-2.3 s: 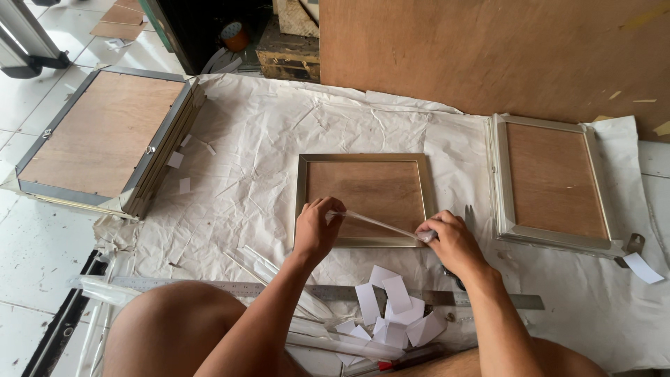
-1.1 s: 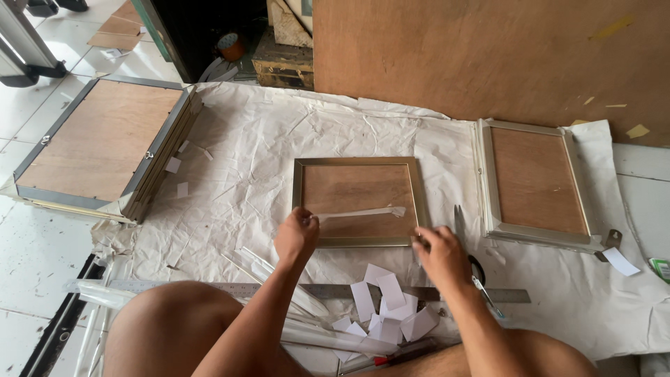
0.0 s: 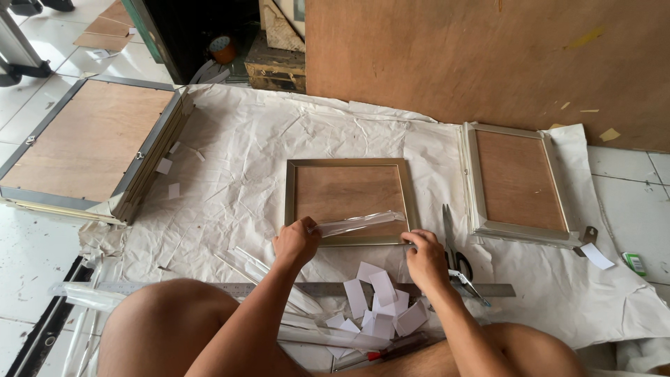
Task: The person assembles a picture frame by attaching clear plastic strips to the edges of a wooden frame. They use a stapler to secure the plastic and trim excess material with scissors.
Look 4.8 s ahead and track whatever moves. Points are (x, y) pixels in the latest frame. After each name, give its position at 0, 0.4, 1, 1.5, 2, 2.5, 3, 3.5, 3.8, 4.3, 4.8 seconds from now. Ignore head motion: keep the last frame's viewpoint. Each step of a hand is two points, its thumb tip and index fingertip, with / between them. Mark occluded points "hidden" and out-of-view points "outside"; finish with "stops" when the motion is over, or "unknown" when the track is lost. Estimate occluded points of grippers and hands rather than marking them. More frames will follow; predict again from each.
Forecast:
clear plastic strips: (356, 223) (357, 222) (357, 222) (359, 226) (359, 226) (359, 225) (356, 222) (300, 215) (239, 200) (290, 239) (298, 240)
left hand: (317, 231)/(317, 227) (317, 232)/(318, 228) (319, 231)/(318, 228) (320, 231)/(319, 228) (320, 230)/(319, 229) (320, 231)/(319, 228) (318, 231)/(319, 228) (263, 225)/(267, 222) (224, 231)/(228, 227) (253, 234)/(269, 239) (274, 236)/(279, 248)
right hand: (413, 250)/(401, 236) (411, 252)/(396, 243) (416, 250)/(407, 232) (416, 252)/(400, 241) (413, 257)/(400, 239) (417, 252)/(405, 245) (415, 242)/(419, 243) (259, 315)/(274, 285) (274, 306)/(271, 286) (328, 249)/(326, 251) (332, 274)/(342, 274)

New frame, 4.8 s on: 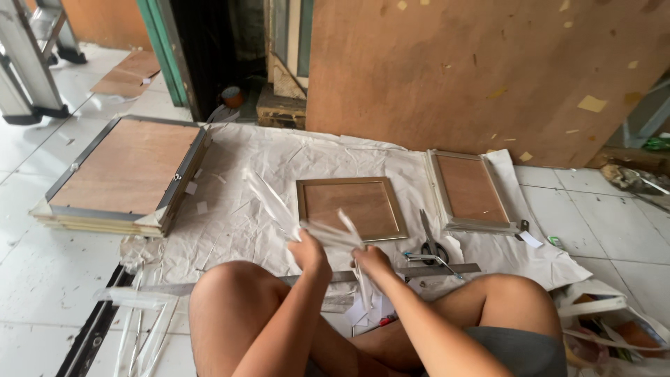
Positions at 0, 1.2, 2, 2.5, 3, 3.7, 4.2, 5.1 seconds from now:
clear plastic strips: (319, 232) (330, 219) (405, 205) (346, 213) (378, 212) (374, 217) (375, 223) (373, 214)
left hand: (304, 228)/(303, 241) (332, 233)/(341, 232) (370, 226)/(357, 206) (350, 218)/(359, 218) (359, 224)/(363, 224) (373, 222)/(375, 224) (377, 226)/(363, 221) (373, 217)/(368, 214)
right hand: (348, 256)/(353, 260) (353, 250)/(347, 252) (395, 185)/(400, 205) (344, 218)/(360, 233) (368, 204)/(378, 217) (363, 195)/(380, 211) (374, 230)/(370, 219) (379, 219)/(374, 211)

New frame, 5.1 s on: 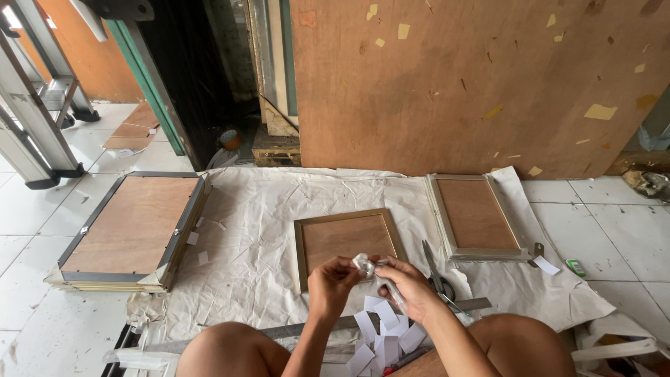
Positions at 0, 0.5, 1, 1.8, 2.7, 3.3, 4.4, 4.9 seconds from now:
gold picture frame with plywood backing: (348, 247) (348, 247) (348, 247) (343, 251) (317, 267) (318, 270) (324, 277) (321, 275)
clear plastic strips: (367, 268) (330, 224) hidden hidden hidden hidden hidden hidden
small white paper card: hidden hidden hidden hidden hidden (377, 311) (387, 258) (386, 254)
left hand: (366, 273)/(361, 270) (294, 262)/(293, 256) (276, 263)/(291, 256) (296, 280)/(293, 283) (310, 251)/(270, 221) (356, 269)/(367, 247) (382, 239)/(376, 255) (384, 267)/(380, 251)
right hand: (375, 271)/(369, 262) (346, 240)/(355, 240) (258, 266)/(264, 239) (398, 266)/(405, 261) (370, 291)/(371, 285) (385, 322)/(388, 307) (386, 265)/(397, 246) (386, 261)/(399, 249)

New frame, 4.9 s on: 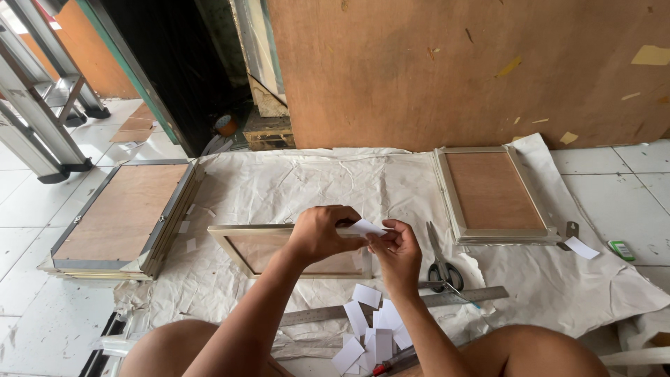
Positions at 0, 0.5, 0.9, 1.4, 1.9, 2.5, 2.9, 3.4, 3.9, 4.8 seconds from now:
gold picture frame with plywood backing: (291, 251) (291, 250) (293, 249) (293, 245) (287, 256) (279, 291) (280, 304) (276, 302) stops
blue and silver stapler: (447, 286) (447, 286) (447, 286) (447, 286) (426, 282) (420, 294) (383, 298) (377, 306) (375, 308) (377, 301)
small white paper card: (367, 227) (367, 225) (364, 223) (365, 223) (363, 232) (366, 286) (365, 316) stops
left hand: (361, 241)/(358, 224) (363, 231)/(352, 226) (365, 229)/(350, 227) (367, 230)/(371, 216) (363, 238)/(360, 228) (367, 292)/(365, 282) (358, 320)/(366, 305) (351, 315)/(364, 305) (352, 319)/(366, 287) (350, 314)/(359, 308)
right hand: (369, 236)/(385, 223) (379, 246)/(386, 243) (364, 254)/(378, 226) (371, 232)/(372, 229) (421, 293)/(420, 280) (402, 251)/(392, 258) (371, 320)/(373, 281) (361, 325)/(363, 290) (370, 320)/(364, 294) (370, 319)/(358, 285)

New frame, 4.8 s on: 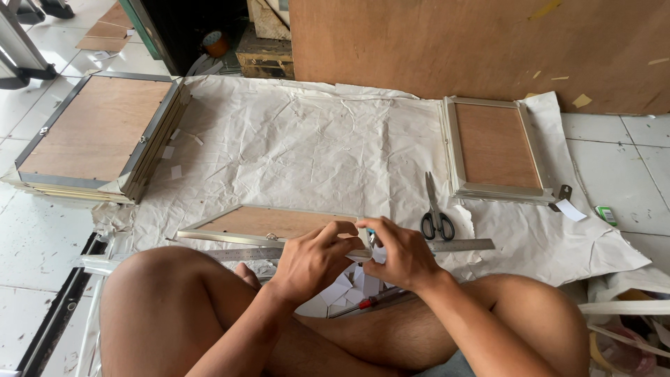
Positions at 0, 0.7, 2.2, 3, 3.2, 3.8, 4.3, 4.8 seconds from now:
gold picture frame with plywood backing: (275, 227) (274, 224) (270, 225) (267, 224) (266, 223) (266, 221) (266, 187) (268, 183)
blue and silver stapler: (375, 241) (387, 247) (383, 228) (362, 240) (361, 242) (362, 244) (392, 202) (387, 178)
small white paper card: (361, 253) (363, 248) (359, 246) (352, 251) (350, 254) (350, 251) (358, 196) (358, 190)
left hand: (345, 251)/(356, 246) (349, 247)/(354, 243) (347, 248)/(356, 240) (343, 249)/(346, 243) (339, 250)/(351, 230) (347, 254)/(358, 226) (353, 199)/(341, 191) (357, 194)/(348, 188)
right hand: (365, 258)/(357, 224) (367, 244)/(375, 238) (382, 232)/(371, 238) (363, 257)/(350, 225) (363, 257)/(350, 230) (357, 252)/(355, 233) (374, 203)/(371, 197) (364, 188)/(368, 188)

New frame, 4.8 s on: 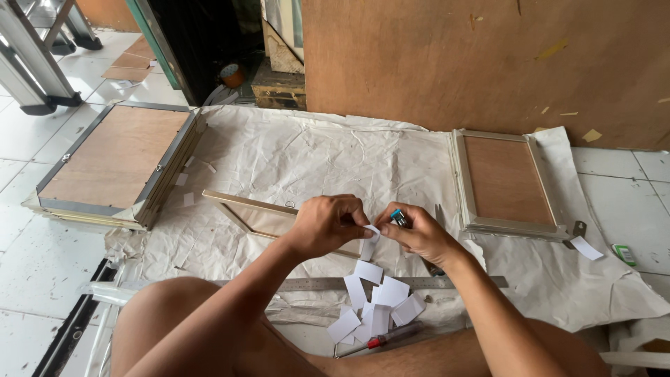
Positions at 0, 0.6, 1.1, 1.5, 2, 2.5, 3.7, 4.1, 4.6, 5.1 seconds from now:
gold picture frame with plywood backing: (283, 221) (299, 219) (298, 222) (289, 223) (279, 255) stops
blue and silver stapler: (401, 219) (405, 215) (389, 236) (388, 234) (409, 271) (377, 272) (365, 274) stops
small white paper card: (372, 229) (373, 219) (373, 225) (371, 226) (359, 283) stops
left hand: (370, 233)/(362, 227) (372, 214)/(367, 204) (366, 220)/(357, 204) (364, 226)/(366, 222) (348, 286)/(352, 275) (350, 288)/(353, 274) (357, 284)/(357, 255) (356, 285)/(357, 274) (355, 283)/(352, 272) (356, 285)/(361, 254)
right hand: (378, 227)/(381, 226) (377, 206)/(385, 218) (371, 228)/(374, 212) (368, 231)/(373, 221) (405, 235)/(400, 256) (375, 295)/(366, 260) (359, 287)/(352, 264) (359, 286)/(349, 262) (358, 286)/(349, 263) (349, 287)/(361, 276)

